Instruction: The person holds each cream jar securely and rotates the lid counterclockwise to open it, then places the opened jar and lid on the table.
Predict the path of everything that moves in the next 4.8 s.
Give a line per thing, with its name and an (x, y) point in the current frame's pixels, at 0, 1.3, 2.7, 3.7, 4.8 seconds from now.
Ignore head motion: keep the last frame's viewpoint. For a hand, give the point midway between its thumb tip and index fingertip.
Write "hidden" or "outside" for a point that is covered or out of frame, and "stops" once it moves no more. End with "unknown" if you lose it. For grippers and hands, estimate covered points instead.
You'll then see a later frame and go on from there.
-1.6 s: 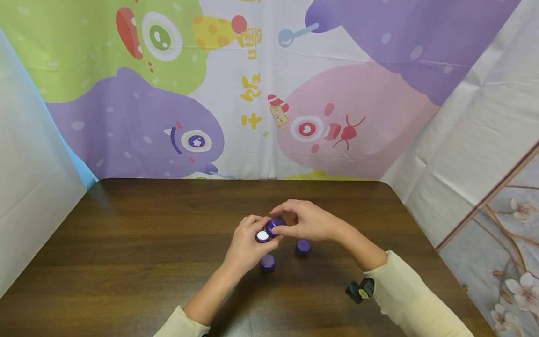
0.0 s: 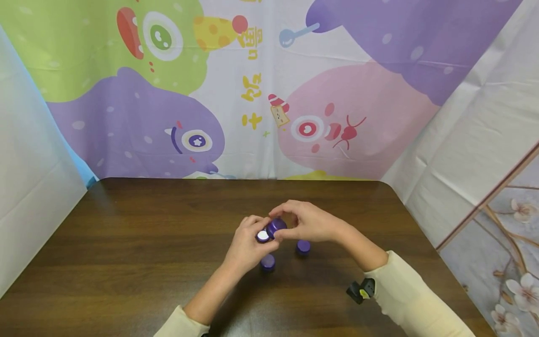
purple jar lid: (278, 226) (278, 226) (280, 227) (291, 222) (301, 226)
right hand: (271, 225) (272, 225) (272, 227) (286, 222) (297, 223)

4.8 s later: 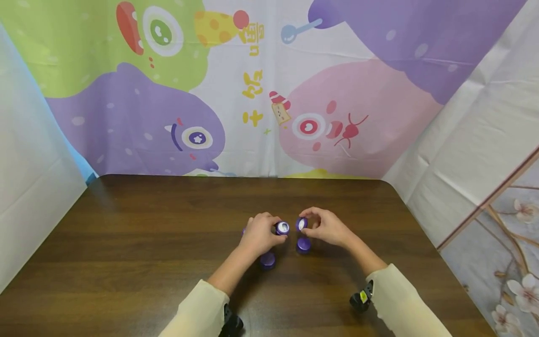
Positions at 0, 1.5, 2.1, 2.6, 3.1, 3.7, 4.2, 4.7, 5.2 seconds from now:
small purple cream jar: (303, 248) (303, 248) (303, 248) (303, 248) (303, 248) (303, 244) (300, 238) (297, 237) (294, 237)
left hand: (282, 228) (288, 230) (291, 237) (295, 246) (295, 249) (298, 248) (298, 242) (297, 235) (296, 235)
right hand: (297, 221) (300, 227) (303, 231) (300, 239) (299, 241) (298, 239) (297, 233) stops

